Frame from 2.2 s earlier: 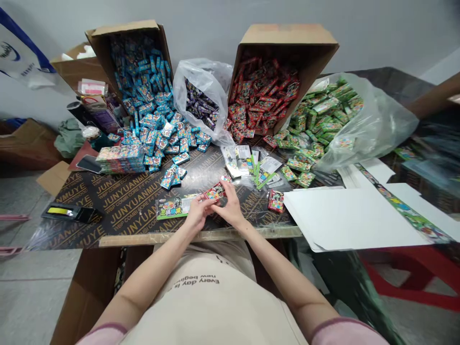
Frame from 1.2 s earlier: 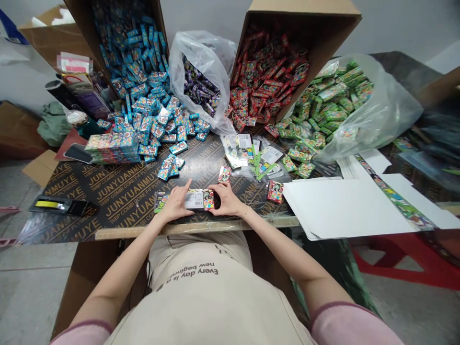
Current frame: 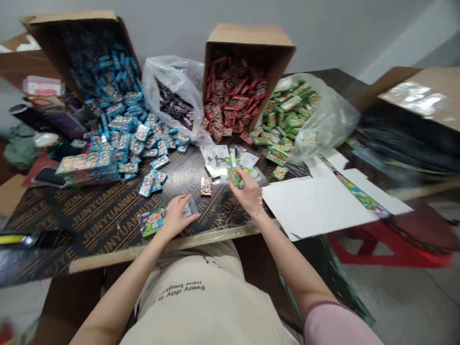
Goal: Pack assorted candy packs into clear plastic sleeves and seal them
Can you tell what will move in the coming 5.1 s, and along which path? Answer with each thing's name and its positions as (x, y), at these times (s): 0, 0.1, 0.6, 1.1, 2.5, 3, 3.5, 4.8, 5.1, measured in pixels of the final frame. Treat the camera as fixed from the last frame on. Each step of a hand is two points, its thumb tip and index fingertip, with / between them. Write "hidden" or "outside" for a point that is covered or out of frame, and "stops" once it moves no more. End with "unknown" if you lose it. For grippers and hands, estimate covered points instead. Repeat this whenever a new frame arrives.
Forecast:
clear sleeve with printed card: (167, 217) (163, 216) (159, 220) (159, 220) (170, 218) (171, 214) (189, 207) (189, 217) (189, 217)
green candy pack: (236, 177) (219, 190) (186, 219) (185, 225) hidden hidden hidden hidden hidden
green candy pack: (231, 165) (213, 172) stops
left hand: (198, 214)/(193, 197) (201, 202)/(200, 195) (185, 214)/(184, 201) (188, 246)/(184, 209) (42, 249)/(10, 243) (179, 223)/(179, 195) (175, 193)/(181, 194) (185, 196)/(181, 196) (185, 200)/(183, 204)
right hand: (234, 180)/(239, 167) (215, 196)/(220, 183) (190, 227)/(186, 201) (189, 237)/(189, 206) (192, 220)/(192, 193) (192, 221)/(190, 211) (197, 183)/(196, 188) (193, 193)/(194, 193) (195, 199)/(193, 196)

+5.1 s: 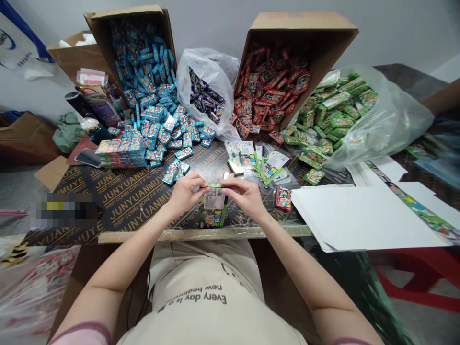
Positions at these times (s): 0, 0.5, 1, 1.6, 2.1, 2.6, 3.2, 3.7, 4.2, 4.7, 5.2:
clear sleeve with printed card: (213, 206) (214, 206) (209, 205) (185, 200) (199, 201) (199, 200) (202, 198) (200, 200) (190, 196) (202, 195) (202, 195)
white label sheet: hidden hidden hidden hidden hidden (336, 197) (328, 198) (303, 185) (266, 167) (226, 193) (223, 195)
left hand: (212, 188)/(209, 192) (210, 189)/(213, 191) (204, 190)/(206, 190) (172, 184)/(168, 180) (199, 185)/(194, 172) (201, 193)/(198, 183) (202, 195)/(198, 184) (202, 195)/(197, 183) (225, 203)/(203, 174) (222, 199)/(215, 193) (215, 198)/(206, 185)
right hand: (222, 188)/(220, 186) (226, 192)/(222, 184) (253, 188)/(253, 183) (261, 188)/(263, 182) (317, 187)/(321, 184) (315, 188)/(319, 186) (309, 185)/(323, 185) unknown

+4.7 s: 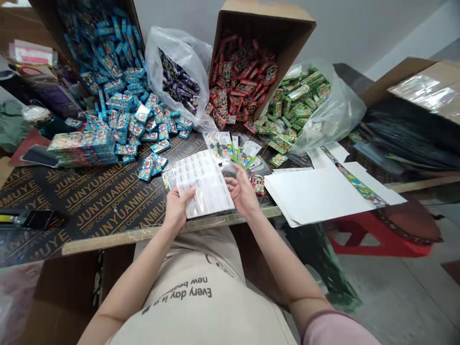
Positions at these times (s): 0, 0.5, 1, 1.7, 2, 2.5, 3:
white label sheet: (203, 183) (202, 186) (207, 184) (228, 224) stops
left hand: (199, 189)/(194, 184) (193, 189)/(184, 178) (200, 195)/(197, 191) (222, 208)/(216, 210) (222, 206)/(215, 210) (219, 206)/(211, 212) (217, 204)/(210, 210)
right hand: (234, 174)/(231, 166) (218, 204)/(215, 191) (224, 195)/(221, 192) (233, 204)/(234, 204) (232, 204)/(233, 206) (245, 196)/(244, 188) (236, 197)/(239, 182)

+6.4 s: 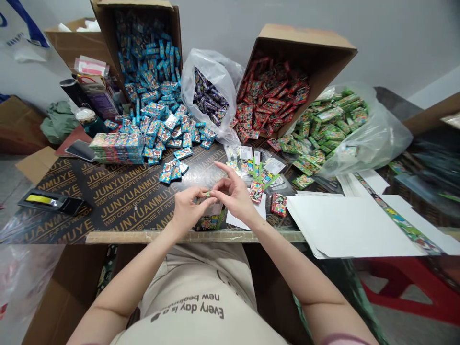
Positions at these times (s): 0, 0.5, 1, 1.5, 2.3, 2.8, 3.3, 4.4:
clear sleeve with printed card: (210, 213) (193, 189) (202, 207) (196, 210) (197, 207) (197, 206) (189, 206) (158, 197)
left hand: (214, 198)/(206, 201) (177, 177)/(176, 171) (192, 197)/(188, 181) (200, 194)/(196, 195) (196, 200)/(199, 200) (194, 195)/(198, 198) (195, 200)/(196, 198) (161, 208)/(169, 202)
right hand: (209, 192)/(215, 162) (223, 188)/(232, 175) (208, 197)/(214, 169) (206, 190)/(210, 179) (214, 206)/(205, 197) (219, 178)/(219, 180) (200, 190)/(203, 166) (211, 193)/(212, 183)

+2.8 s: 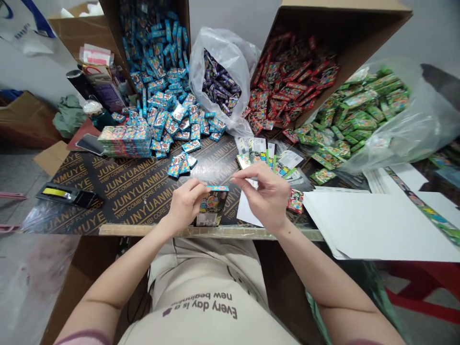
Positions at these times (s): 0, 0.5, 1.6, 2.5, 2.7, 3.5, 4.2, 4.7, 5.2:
clear sleeve with printed card: (212, 205) (205, 206) (170, 194) (127, 167) (127, 165) (132, 165) stops
clear sleeve with printed card: hidden hidden hidden hidden hidden (265, 154) (223, 229) (213, 212) (210, 225)
left hand: (206, 191)/(210, 194) (206, 197)/(208, 194) (171, 204)/(179, 198) (132, 176)/(139, 169) (143, 171)/(145, 164) (210, 201)/(209, 197) (230, 245)/(222, 199) (224, 248)/(221, 187) (222, 233)/(231, 220)
right hand: (235, 174)/(235, 176) (212, 186)/(216, 160) (222, 189)/(223, 178) (202, 208)/(199, 198) (203, 210)/(200, 200) (260, 158)/(269, 153) (216, 215)/(215, 228) (222, 218)/(223, 222) (218, 216)/(227, 218)

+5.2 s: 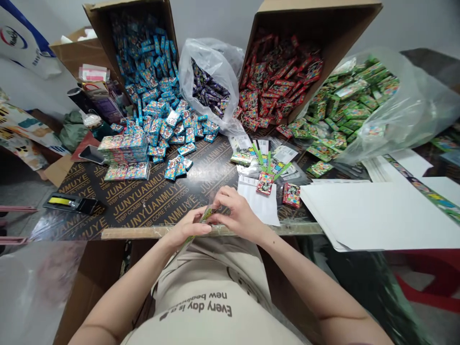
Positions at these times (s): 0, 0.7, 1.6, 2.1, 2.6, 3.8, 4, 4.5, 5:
clear sleeve with printed card: (200, 222) (198, 227) (229, 200) (216, 190) (218, 191) (219, 205) (214, 204) (172, 203) (162, 203)
blue candy pack: hidden hidden hidden hidden hidden hidden (183, 163) (187, 165) (194, 177)
left hand: (210, 228)/(222, 216) (201, 211)/(206, 209) (224, 213)/(225, 204) (192, 173)/(213, 177) (207, 165)/(213, 166) (213, 193)/(216, 196) (203, 187)/(205, 187) (150, 212)/(141, 205) (184, 188)/(183, 183)
right hand: (208, 213)/(217, 215) (220, 200)/(219, 180) (232, 185)/(233, 182) (239, 173)/(214, 176) (228, 159)/(220, 169) (229, 191)/(223, 189) (224, 198)/(226, 174) (187, 181)/(181, 158) (197, 188)/(194, 162)

